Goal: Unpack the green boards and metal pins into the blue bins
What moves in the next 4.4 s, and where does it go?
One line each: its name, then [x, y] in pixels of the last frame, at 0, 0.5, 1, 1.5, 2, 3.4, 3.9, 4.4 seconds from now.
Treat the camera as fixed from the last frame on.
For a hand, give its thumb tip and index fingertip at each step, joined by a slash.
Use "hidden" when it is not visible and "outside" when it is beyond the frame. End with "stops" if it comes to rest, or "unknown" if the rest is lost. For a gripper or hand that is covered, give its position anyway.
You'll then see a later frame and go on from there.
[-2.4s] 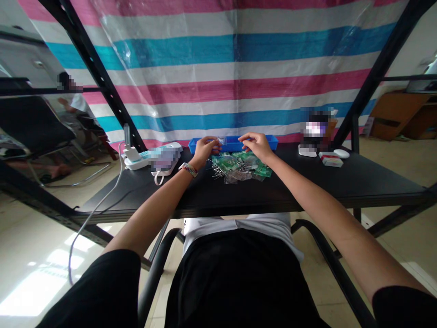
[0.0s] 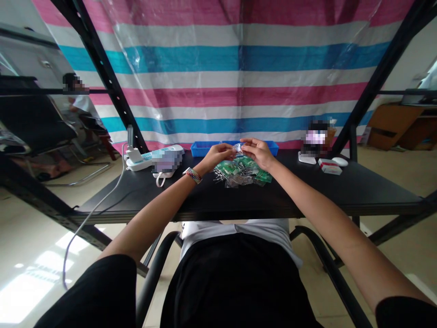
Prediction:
small clear plastic bag: [238, 148] [233, 152] [234, 152] [235, 156] [233, 153] hidden hidden hidden
small clear plastic bag: hidden hidden hidden hidden hidden [254, 169] [254, 167] [239, 152]
left hand: [237, 151]/[233, 150] [236, 152]/[231, 155] [235, 149]/[230, 155] [237, 153]/[235, 159] [234, 153]/[233, 153] [208, 140]/[206, 142] [216, 143]/[215, 144] [243, 156]/[237, 153]
right hand: [240, 147]/[241, 142] [234, 154]/[238, 152] [235, 154]/[239, 151] [234, 155]/[237, 155] [238, 156]/[236, 149] [251, 170]/[253, 168] [252, 163]/[253, 162] [238, 152]/[243, 150]

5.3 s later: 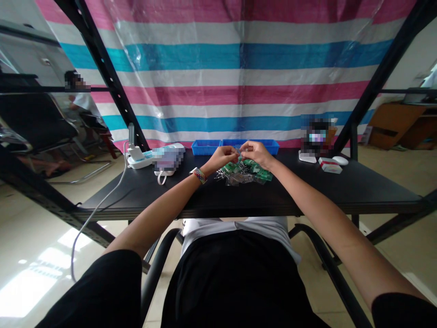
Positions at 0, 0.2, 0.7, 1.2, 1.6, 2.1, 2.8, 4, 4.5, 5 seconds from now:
small clear plastic bag: [238, 152] [237, 150] [237, 150] [234, 151] [238, 151] [236, 150] [219, 144] hidden hidden hidden
left hand: [242, 155]/[237, 157] [242, 155]/[236, 157] [240, 150]/[232, 159] [238, 148]/[236, 154] [240, 149]/[236, 156] [236, 144]/[237, 153] [222, 137]/[218, 139] [220, 145]/[220, 145] [234, 161]/[233, 161] [236, 150]/[232, 152]
right hand: [238, 154]/[242, 150] [238, 154]/[241, 149] [237, 151]/[240, 149] [239, 151]/[239, 149] [239, 150]/[241, 145] [239, 148]/[241, 148] [239, 151]/[239, 151] [241, 157]/[239, 158] [244, 163]/[238, 161] [239, 159]/[237, 155]

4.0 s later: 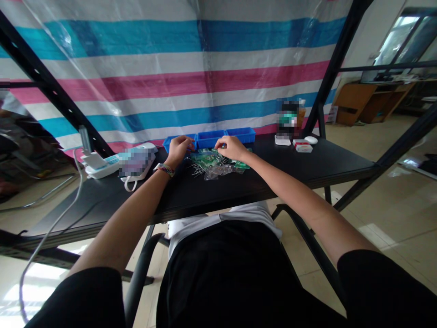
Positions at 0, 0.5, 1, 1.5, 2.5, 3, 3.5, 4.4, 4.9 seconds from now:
small clear plastic bag: hidden [213, 152] [211, 148] [209, 143] [189, 139] hidden hidden hidden hidden
bagged green circuit board: hidden hidden hidden hidden hidden [208, 157] [211, 151] [209, 141] [210, 145]
left hand: [194, 140]/[194, 141] [211, 155]/[209, 155] [210, 144]/[207, 147] [208, 137]/[202, 151] [190, 133]/[188, 134] [185, 133]/[187, 132] [185, 128]/[181, 129] [206, 137]/[201, 148] [209, 143]/[209, 147]
right hand: [218, 151]/[215, 151] [222, 156]/[215, 155] [216, 152]/[214, 149] [210, 144]/[214, 145] [212, 162]/[206, 158] [208, 159]/[206, 159] [212, 147]/[211, 151] [209, 140]/[215, 141] [212, 146]/[210, 144]

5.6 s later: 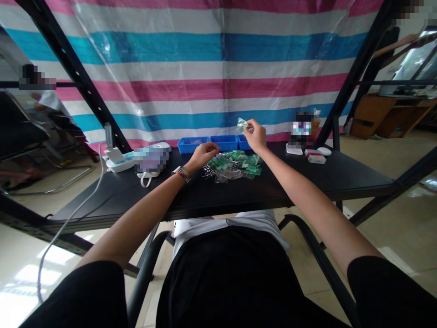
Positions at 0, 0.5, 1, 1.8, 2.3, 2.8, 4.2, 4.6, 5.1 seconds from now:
bagged green circuit board: [242, 125] [249, 136] stops
small clear plastic bag: hidden hidden [219, 155] [221, 146] [220, 145] [220, 148] [219, 148] [200, 138] hidden
left hand: [219, 152]/[219, 151] [218, 159]/[219, 157] [218, 159]/[218, 157] [221, 149]/[218, 146] [220, 143]/[214, 152] [220, 142]/[220, 145] [221, 146]/[220, 149] [203, 136]/[200, 135] [191, 133]/[189, 135]
right hand: [243, 126]/[243, 127] [246, 134]/[244, 138] [227, 158]/[219, 158] [221, 145]/[222, 144] [222, 144]/[226, 146] [226, 145]/[226, 147] [220, 145]/[219, 146] [226, 141]/[224, 140] [220, 154]/[220, 154]

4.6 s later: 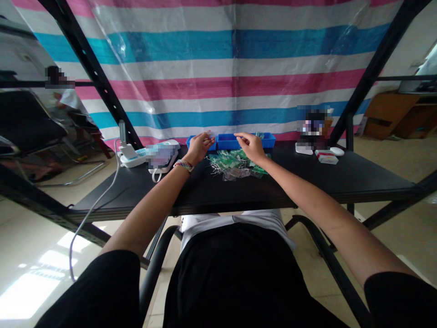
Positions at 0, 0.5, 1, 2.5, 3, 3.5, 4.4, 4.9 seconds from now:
bagged green circuit board: hidden hidden hidden [232, 146] [250, 139] [265, 133] hidden hidden
left hand: [212, 133]/[210, 133] [201, 130]/[198, 132] [221, 141]/[221, 143] [233, 146]/[226, 148] [233, 159]/[234, 157] [235, 162]/[234, 158] [224, 140]/[219, 132] [226, 141]/[223, 141]
right hand: [235, 138]/[233, 137] [229, 151]/[229, 152] [228, 149]/[229, 151] [232, 143]/[234, 142] unknown

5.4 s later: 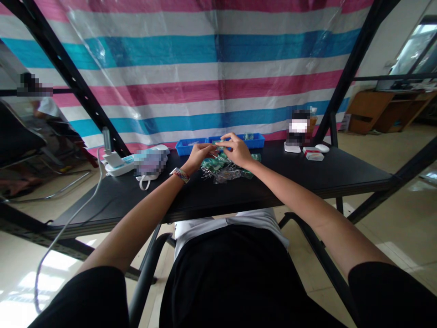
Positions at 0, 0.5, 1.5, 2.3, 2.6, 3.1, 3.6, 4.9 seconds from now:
bagged green circuit board: [218, 147] [221, 144] [260, 120] [250, 138] hidden hidden hidden hidden
bagged green circuit board: hidden hidden hidden [211, 160] [211, 156] [212, 145] [219, 147] [221, 144]
left hand: [217, 145]/[216, 150] [220, 147]/[217, 150] [214, 160]/[217, 160] [209, 158]/[210, 160] [208, 155]/[210, 154] [211, 142]/[210, 138] [211, 136]/[209, 149] [219, 146]/[215, 146]
right hand: [222, 149]/[214, 145] [218, 143]/[220, 143] [260, 122]/[258, 124] [249, 141]/[246, 142] [247, 143]/[244, 141] [225, 143]/[226, 140] [219, 147]/[224, 145] [222, 143]/[229, 143]

